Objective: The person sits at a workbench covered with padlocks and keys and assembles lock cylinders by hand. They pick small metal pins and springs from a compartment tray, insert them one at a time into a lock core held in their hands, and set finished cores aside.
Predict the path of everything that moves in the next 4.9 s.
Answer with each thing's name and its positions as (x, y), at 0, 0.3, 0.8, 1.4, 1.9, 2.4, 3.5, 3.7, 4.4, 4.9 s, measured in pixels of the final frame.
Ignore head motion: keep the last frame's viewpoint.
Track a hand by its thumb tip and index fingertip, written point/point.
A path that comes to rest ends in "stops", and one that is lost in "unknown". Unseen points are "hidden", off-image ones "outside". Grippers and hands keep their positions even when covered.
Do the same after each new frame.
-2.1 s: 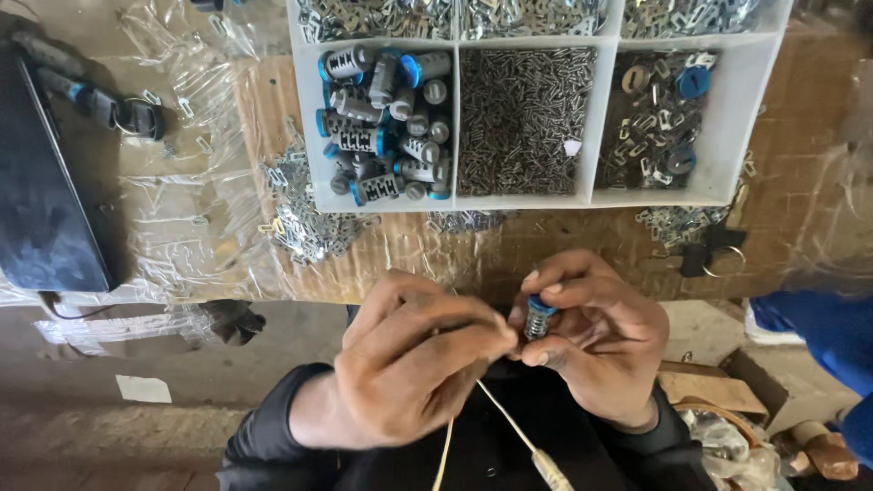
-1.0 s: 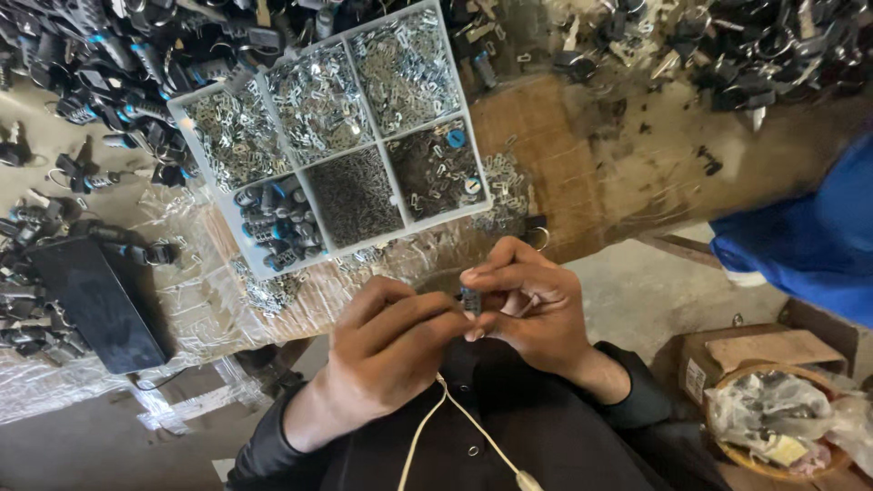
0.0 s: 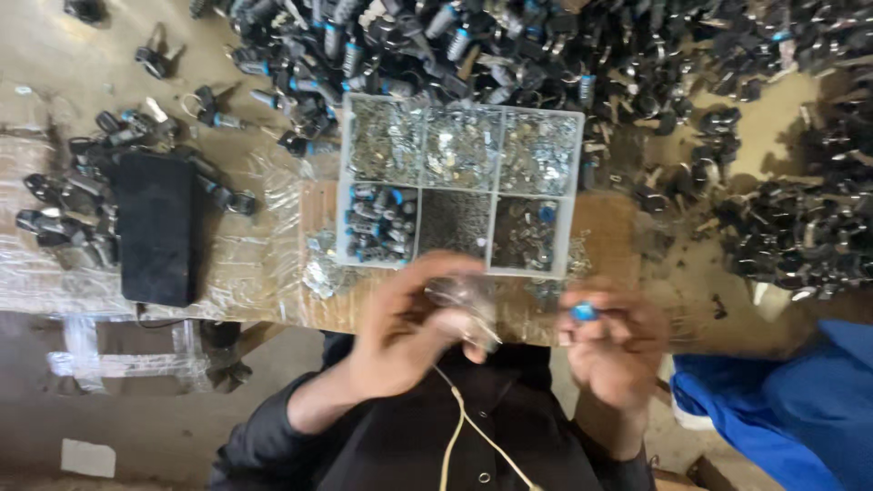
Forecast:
grey lock core with blue cap: (584, 314) (456, 334) hidden hidden hidden hidden hidden hidden hidden hidden
pair of black-headed keys on a ring: (461, 300) (414, 335) hidden hidden hidden hidden hidden hidden hidden hidden
grey lock core with blue cap: hidden hidden hidden (355, 228) (537, 259) (510, 240) (494, 247) stops
left hand: (470, 315)/(482, 271) (394, 334)/(416, 317) outside (354, 258)/(370, 224) (474, 281)/(479, 256) (443, 246)/(453, 229) (463, 244)/(464, 227) (445, 240)/(457, 220) (449, 236)/(456, 219) (479, 250)/(475, 235)
right hand: (589, 327)/(600, 300) (465, 338)/(465, 323) (419, 368)/(423, 307) (501, 293)/(510, 265) (548, 254)/(544, 247) (517, 247)/(521, 224) (487, 265)/(503, 233) (485, 264)/(506, 231) (489, 269)/(511, 235) (488, 270)/(505, 239)

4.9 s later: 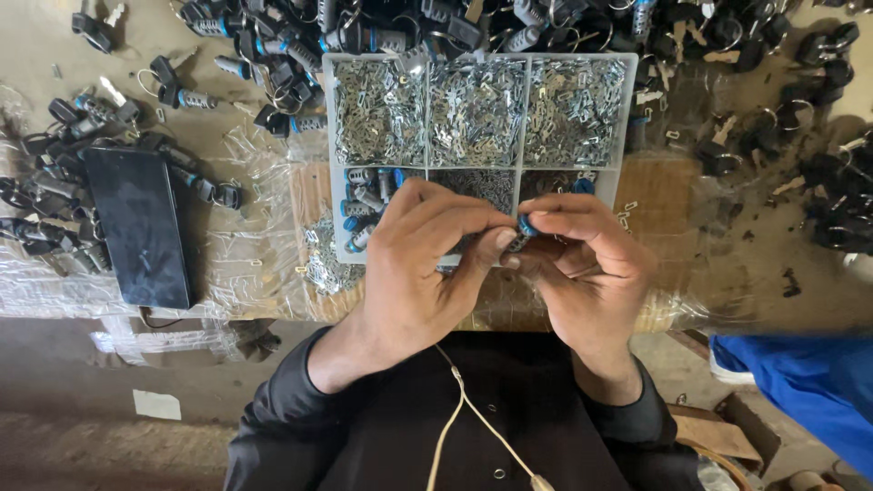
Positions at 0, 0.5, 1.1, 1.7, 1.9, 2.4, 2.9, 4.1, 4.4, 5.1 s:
left hand: (505, 238)/(500, 222) (482, 213)/(473, 206) (497, 236)/(485, 219) (489, 233)/(483, 210) (461, 230)/(479, 203) (478, 223)/(484, 206) (484, 236)/(490, 217) (492, 232)/(495, 213) (502, 228)/(497, 215) (478, 220)/(483, 201)
right hand: (515, 254)/(536, 220) (522, 243)/(549, 208) (516, 247)/(530, 224) (518, 247)/(544, 205) (520, 252)/(550, 213) (521, 251)/(551, 208) (515, 251)/(545, 214) (515, 244)/(543, 203) (518, 244)/(545, 208) (519, 240)/(549, 195)

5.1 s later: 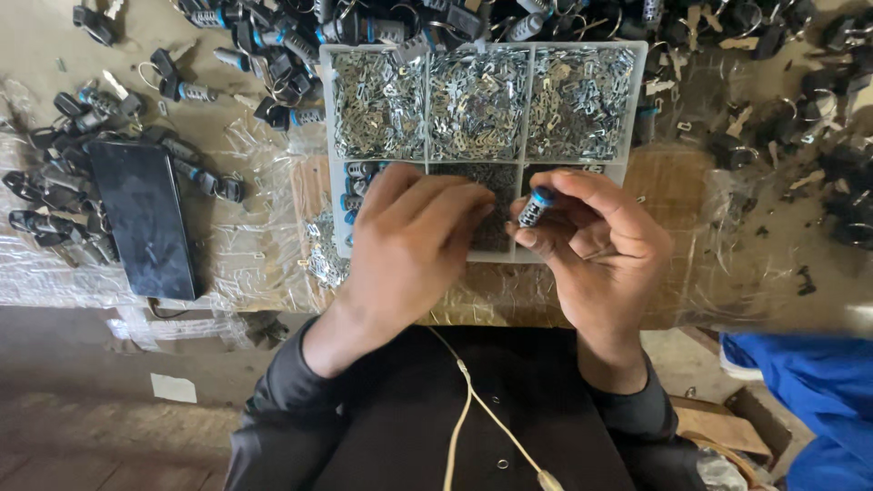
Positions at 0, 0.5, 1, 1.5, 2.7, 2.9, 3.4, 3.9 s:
grey lock core with blue cap: (533, 209) (537, 213) (530, 211) (527, 208) (534, 216) (535, 218) (526, 220) (520, 223)
left hand: (480, 213)/(485, 195) (494, 224)/(493, 207) (503, 227)/(490, 209) (500, 219)/(493, 203) (496, 229)/(498, 213) (510, 226)/(512, 209) (495, 222)/(489, 197) (502, 226)/(479, 206)
right hand: (522, 234)/(553, 188) (525, 236)/(556, 194) (523, 231)/(543, 206) (524, 232)/(544, 197) (519, 237)/(549, 206) (521, 234)/(549, 210) (517, 232)/(545, 204) (513, 241)/(531, 213)

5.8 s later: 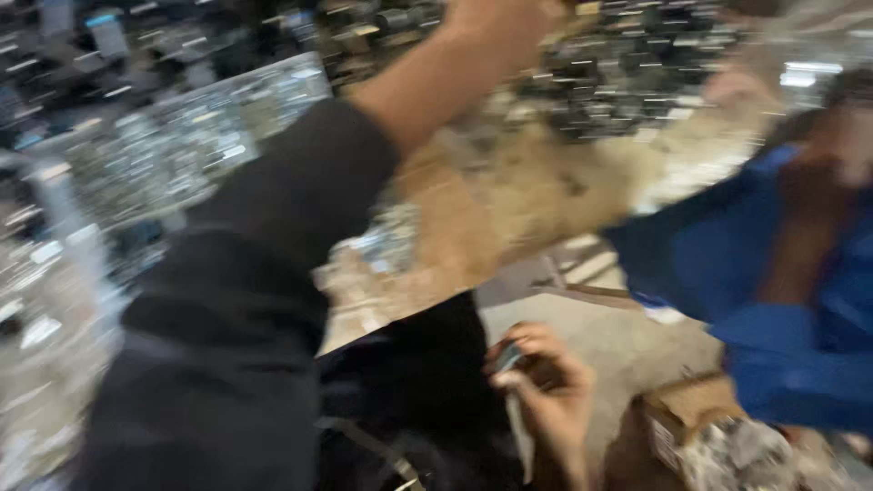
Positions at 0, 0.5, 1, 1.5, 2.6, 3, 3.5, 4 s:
grey lock core with blue cap: (509, 357) (461, 327) (529, 252) (496, 290) (397, 362) (400, 377) (373, 375) (363, 416)
right hand: (499, 379)/(521, 349) (462, 350)/(474, 319) (516, 280)/(550, 243) (489, 323)/(508, 266) (402, 382)/(403, 346) (397, 390)/(399, 355) (377, 391)/(375, 352) (375, 427)/(362, 403)

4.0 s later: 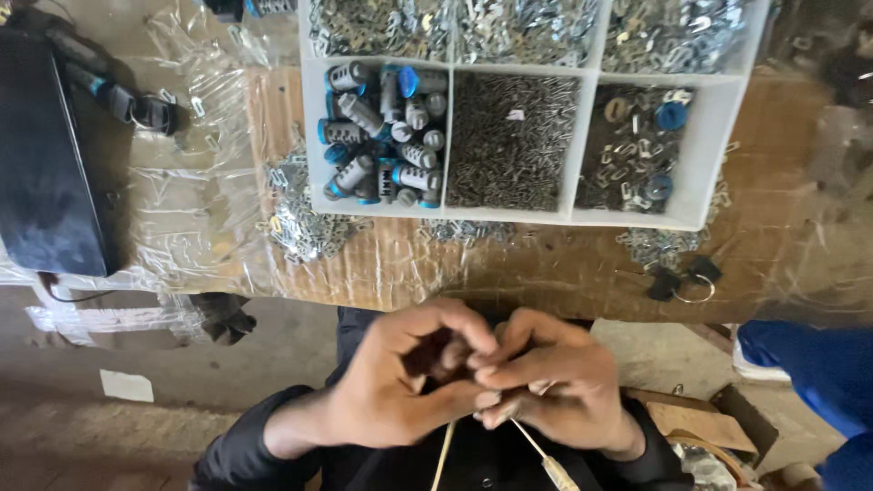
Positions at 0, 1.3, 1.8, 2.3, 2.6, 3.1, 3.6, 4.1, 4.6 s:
grey lock core with blue cap: (491, 379) hidden (545, 370) (540, 341) (507, 398) (581, 386) (608, 383) (569, 360) (562, 357)
left hand: (486, 393)/(490, 349) (472, 385)/(484, 362) (452, 335)/(473, 299) (514, 368)/(538, 342) (522, 422)/(511, 374) (523, 345)/(526, 320) (547, 325)/(567, 289) (516, 356)/(520, 347) (562, 371)/(577, 366)
right hand: (500, 396)/(496, 367) (488, 395)/(492, 359) (536, 397)/(553, 354) (533, 374)/(542, 332) (523, 423)/(519, 388) (584, 405)/(591, 364) (592, 406)/(621, 363) (561, 382)/(584, 337) (555, 381)/(570, 336)

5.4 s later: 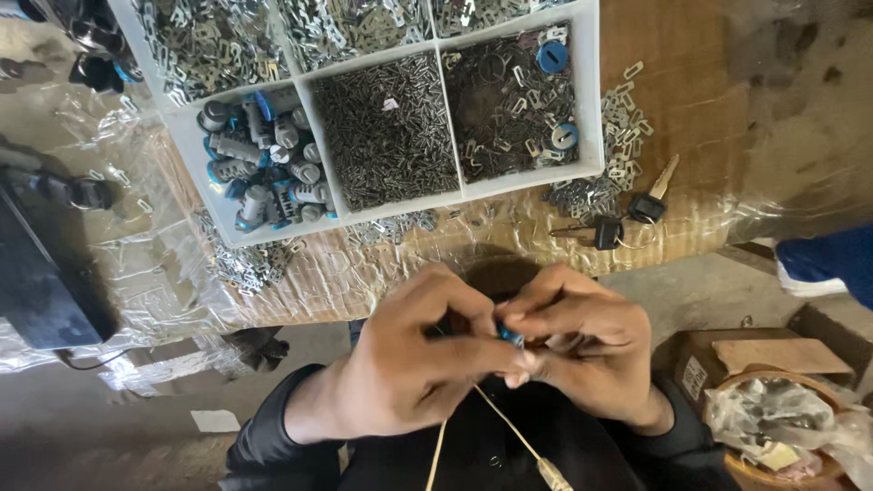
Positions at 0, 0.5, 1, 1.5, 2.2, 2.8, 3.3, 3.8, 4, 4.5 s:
grey lock core with blue cap: (511, 337) (617, 346) (574, 329) (503, 369) (627, 355) (544, 320) (531, 357) (587, 323) (557, 317) (511, 311)
left hand: (499, 363)/(514, 352) (541, 288)/(534, 232) (487, 328)/(498, 308) (487, 369)/(497, 343) (521, 292)/(518, 252) (530, 346)/(524, 341) (520, 361)/(527, 309) (475, 297)/(464, 289) (457, 324)/(444, 325) (493, 354)/(490, 334)
right hand: (519, 364)/(518, 323) (613, 366)/(623, 324) (571, 350)/(582, 308) (515, 375)/(511, 337) (618, 380)/(635, 328) (542, 352)/(550, 304) (542, 389)/(541, 339) (589, 348)/(598, 301) (555, 343)/(567, 293) (513, 345)/(512, 292)

